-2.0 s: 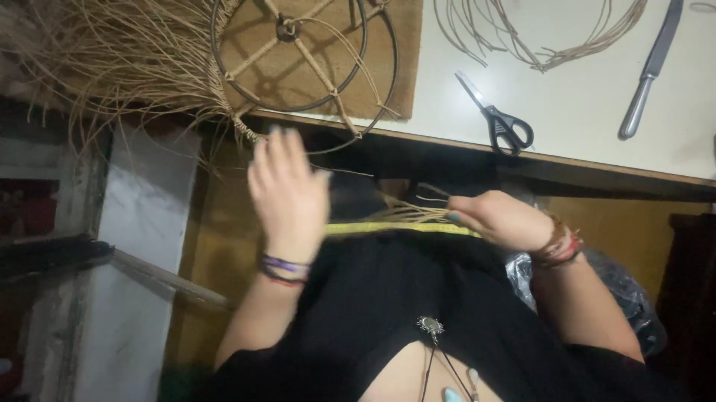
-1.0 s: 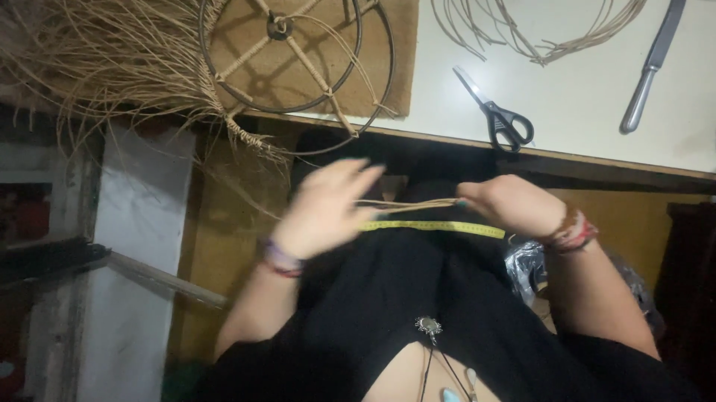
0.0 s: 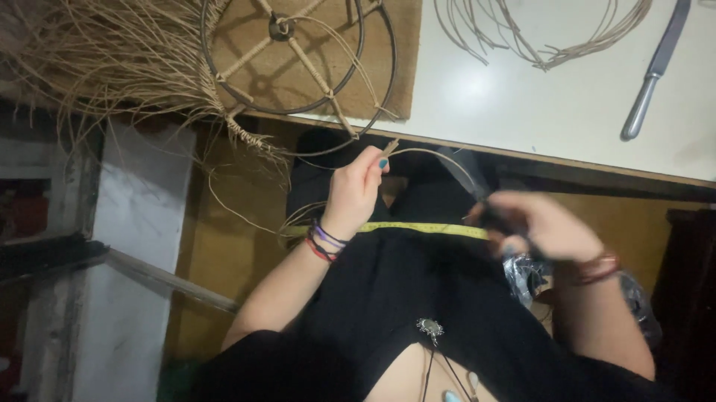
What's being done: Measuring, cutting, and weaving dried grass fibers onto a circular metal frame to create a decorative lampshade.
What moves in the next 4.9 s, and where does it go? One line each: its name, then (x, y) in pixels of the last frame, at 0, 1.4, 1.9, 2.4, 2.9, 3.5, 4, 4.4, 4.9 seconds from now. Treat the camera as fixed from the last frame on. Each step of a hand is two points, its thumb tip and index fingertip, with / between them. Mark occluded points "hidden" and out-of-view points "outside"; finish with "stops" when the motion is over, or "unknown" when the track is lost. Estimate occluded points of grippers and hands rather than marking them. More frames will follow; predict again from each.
black-handled scissors: (490, 210) (517, 117) stops
thick bundle of tan fiber strands: (364, 173) (404, 204) (436, 193) (445, 203) (448, 193) (532, 123) outside (465, 18) (465, 18)
left hand: (376, 165)/(385, 169) (422, 206)/(447, 194) (452, 193)/(458, 207) (458, 210)/(455, 225) (466, 192)/(470, 200) (392, 211)/(397, 222) outside (546, 133)/(563, 125) (349, 228)/(349, 212)
right hand: (509, 246)/(472, 220) (532, 139)/(537, 121) (448, 194)/(438, 187) (477, 177)/(456, 161) (438, 217)/(449, 209) outside (591, 104)/(600, 52) (576, 110)/(592, 71) (493, 203)/(481, 216)

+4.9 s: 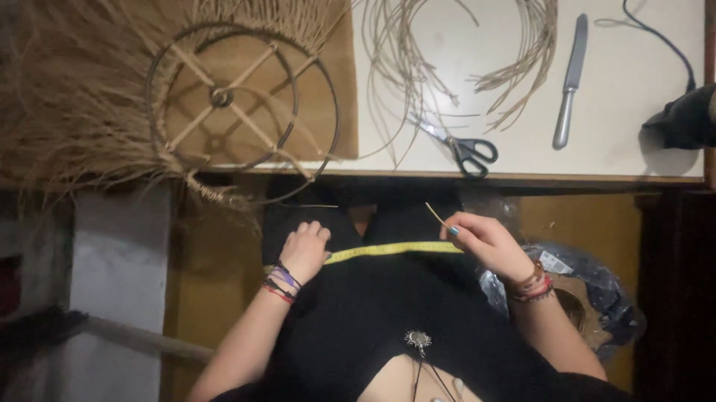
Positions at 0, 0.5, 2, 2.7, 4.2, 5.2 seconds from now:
yellow measuring tape: (383, 249) (368, 239) (384, 256) (385, 226) (349, 252) (354, 247)
thin bunch of tan fiber strands: (443, 222) (383, 232) (396, 247) (389, 229) (327, 263) (345, 273)
left hand: (327, 256)/(326, 241) (348, 264)/(348, 257) (383, 278)/(383, 268) (355, 238)/(357, 210) (261, 237)/(256, 219) (289, 235)/(294, 224)
right hand: (453, 227)/(444, 240) (391, 241)/(382, 247) (393, 247)/(389, 245) (409, 236)/(402, 239) (385, 248)/(379, 251) (406, 250)/(400, 254)

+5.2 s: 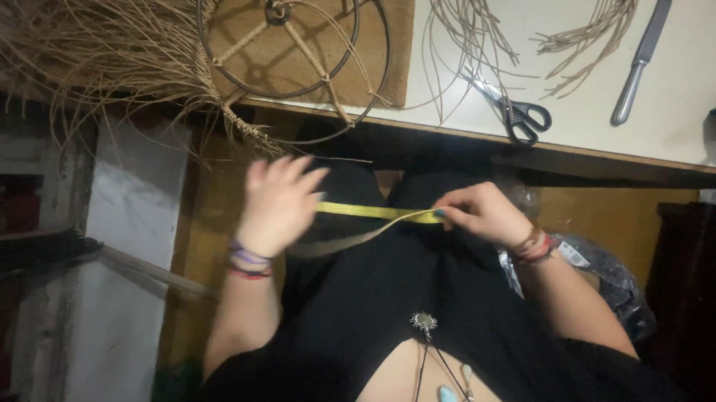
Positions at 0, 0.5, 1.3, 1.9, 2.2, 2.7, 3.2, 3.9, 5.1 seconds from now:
black-handled scissors: (510, 109) (510, 109) (510, 109) (510, 109) (510, 109) (510, 109) (510, 109) (510, 109) (552, 182)
yellow measuring tape: (378, 212) (401, 207) (432, 214) (439, 213) (442, 212) (440, 211) (438, 208) (367, 195) (341, 201)
thin bunch of tan fiber strands: (375, 232) (409, 203) (438, 210) (443, 211) (445, 210) (442, 208) (438, 207) (440, 193) (430, 149)
left hand: (318, 191)/(322, 182) (382, 204)/(381, 204) (428, 207)/(432, 203) (430, 211)/(426, 213) (426, 209)/(420, 213) (425, 209)/(419, 212) (425, 213)/(426, 205) (436, 194)/(440, 197) (428, 155)/(431, 159)
right hand: (439, 210)/(432, 215) (452, 203)/(442, 209) (453, 211)/(446, 216) (476, 215)/(464, 213) (479, 215)/(469, 213) (470, 215)/(465, 210) (455, 213)/(455, 210) (446, 196)/(447, 196) (554, 214)/(552, 187)

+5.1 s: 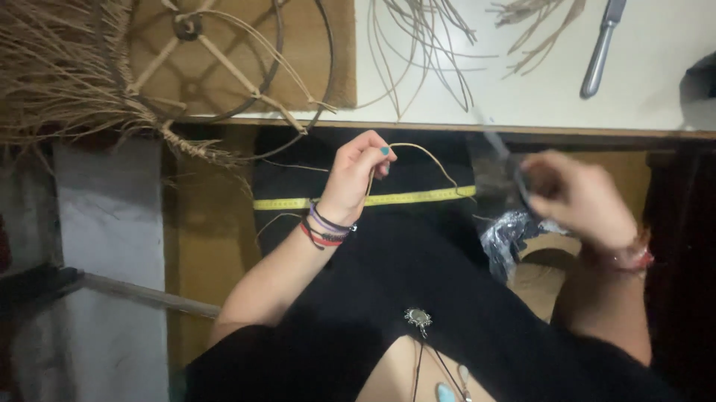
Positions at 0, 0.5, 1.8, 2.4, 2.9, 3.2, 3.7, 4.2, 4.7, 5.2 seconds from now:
black-handled scissors: (516, 171) (411, 204) (425, 94) stops
thin bunch of tan fiber strands: (386, 148) (391, 183) (375, 179) (380, 177) (376, 181) (374, 190) (359, 184) (364, 219) (357, 203) (389, 224)
left hand: (385, 154)/(388, 159) (390, 183)/(395, 186) (365, 190)/(369, 201) (372, 167)/(373, 158) (369, 169)/(382, 164) (373, 179)/(385, 169) (319, 160)/(338, 157) (287, 173)/(260, 138) (259, 212)/(271, 226) (387, 232)/(379, 230)
right hand: (523, 201)/(520, 172) (399, 249)/(399, 206) (414, 162)/(390, 178) (383, 184)/(373, 197) (377, 191)/(382, 216) (378, 196)/(375, 214) (392, 197)/(384, 205) (406, 205)/(408, 218) (443, 205)/(440, 210) (391, 227)/(397, 229)

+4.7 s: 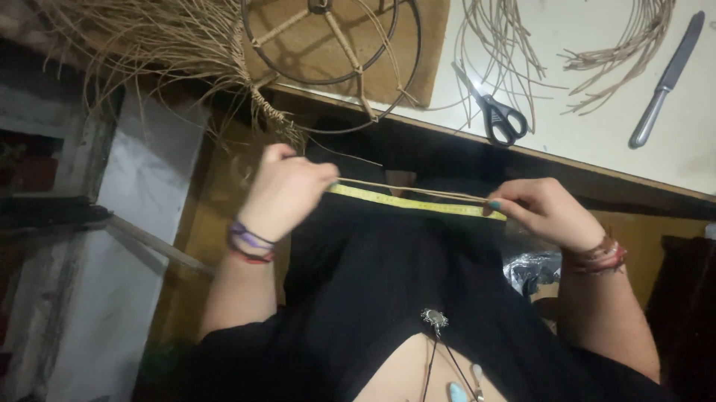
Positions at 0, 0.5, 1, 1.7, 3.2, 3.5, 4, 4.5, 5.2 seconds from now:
black-handled scissors: (492, 108) (492, 108) (492, 108) (492, 108) (456, 198) (457, 202) (483, 97) (470, 92) (470, 92)
thin bunch of tan fiber strands: (412, 190) (438, 214) (401, 182) (454, 195) (425, 200) (429, 203) (408, 181) (413, 169) (429, 159)
left hand: (320, 179)/(326, 195) (436, 220)/(427, 218) (317, 167)/(315, 175) (447, 195)/(442, 209) (422, 206)/(416, 218) (427, 207)/(417, 227) (408, 187)/(407, 206) (410, 174)/(412, 195) (426, 148)/(444, 146)
right hand: (492, 207)/(486, 213) (441, 216)/(444, 220) (491, 196)/(488, 209) (466, 182)/(462, 182) (451, 239)/(442, 219) (456, 242)/(441, 223) (487, 133)/(496, 93) (458, 171)/(450, 188) (434, 177)/(424, 178)

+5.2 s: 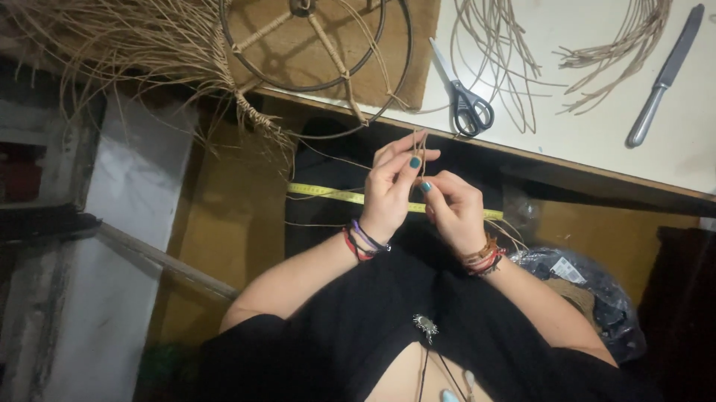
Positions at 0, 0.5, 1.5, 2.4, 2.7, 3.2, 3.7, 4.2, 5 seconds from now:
black-handled scissors: (461, 94) (461, 94) (461, 94) (461, 94) (461, 94) (456, 90) (486, 207) (454, 211) (458, 194)
thin bunch of tan fiber strands: (420, 165) (414, 159) (429, 208) (434, 205) (434, 204) (415, 178) (401, 170) (420, 206) (415, 204)
left hand: (416, 155)/(435, 152) (404, 135)/(416, 138) (402, 208)/(403, 210) (405, 210)/(411, 208) (430, 211)/(429, 206) (415, 178)/(414, 191) (397, 172)/(399, 183) (420, 212)/(414, 210) (417, 213)/(433, 220)
right hand: (426, 183)/(416, 183) (426, 173)/(412, 186) (464, 206)/(459, 212) (467, 201)/(468, 213) (438, 203)/(439, 208) (468, 121)/(472, 97) (504, 254)/(468, 229) (444, 242)/(442, 226) (451, 230)/(448, 222)

